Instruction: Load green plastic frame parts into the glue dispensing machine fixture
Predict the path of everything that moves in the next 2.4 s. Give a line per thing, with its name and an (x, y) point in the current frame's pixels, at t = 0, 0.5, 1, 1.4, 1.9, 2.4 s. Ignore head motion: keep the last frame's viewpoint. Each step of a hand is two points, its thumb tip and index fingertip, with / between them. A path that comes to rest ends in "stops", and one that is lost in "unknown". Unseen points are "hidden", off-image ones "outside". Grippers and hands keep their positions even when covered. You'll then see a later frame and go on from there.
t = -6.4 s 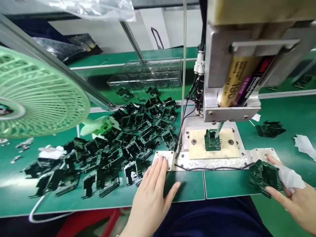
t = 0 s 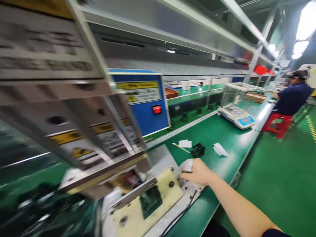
white wiping tissue: (187, 165) (193, 168) (193, 168) (193, 167) (192, 167) (179, 174)

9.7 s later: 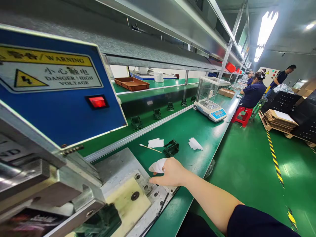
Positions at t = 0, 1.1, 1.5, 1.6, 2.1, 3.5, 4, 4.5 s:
green plastic frame part: (101, 222) (101, 222) (101, 222) (101, 222) (101, 222) outside (172, 217) (178, 204)
green plastic frame part: hidden hidden outside outside outside outside outside (102, 229)
white wiping tissue: (158, 166) (158, 166) (166, 168) (168, 167) (168, 166) (112, 202) (174, 186) (189, 180)
right hand: (149, 183)/(154, 177) (151, 183)/(154, 178) (158, 181)/(157, 176) (159, 181)/(160, 176) (159, 179)/(161, 174) outside/(101, 230) (172, 205)/(176, 198) (181, 210)/(173, 185)

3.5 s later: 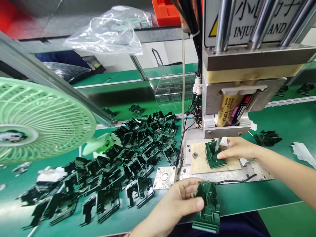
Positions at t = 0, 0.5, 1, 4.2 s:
green plastic frame part: (215, 155) (261, 189) (267, 185) hidden
green plastic frame part: (206, 206) (217, 165) (214, 151) (216, 151)
white wiping tissue: (226, 142) (270, 168) (292, 178) (247, 138)
left hand: (207, 207)/(206, 186) (225, 163)/(214, 156) (219, 161)/(212, 146) unknown
right hand: (218, 158)/(217, 152) (264, 181)/(266, 179) (270, 192)/(263, 166) (235, 144)/(250, 148)

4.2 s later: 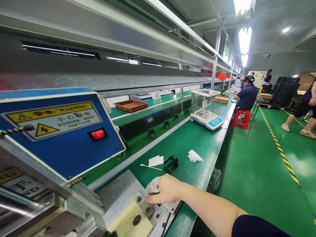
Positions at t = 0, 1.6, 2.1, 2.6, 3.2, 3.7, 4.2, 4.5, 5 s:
white wiping tissue: (154, 186) (153, 184) (154, 186) (163, 189) stops
right hand: (144, 205)/(159, 195) (143, 211)/(154, 200) (149, 210)/(156, 200) (155, 206)/(157, 202) (156, 204)/(159, 201) (156, 205)/(157, 199) (156, 206)/(159, 201) (156, 205)/(158, 200) (157, 204)/(157, 198)

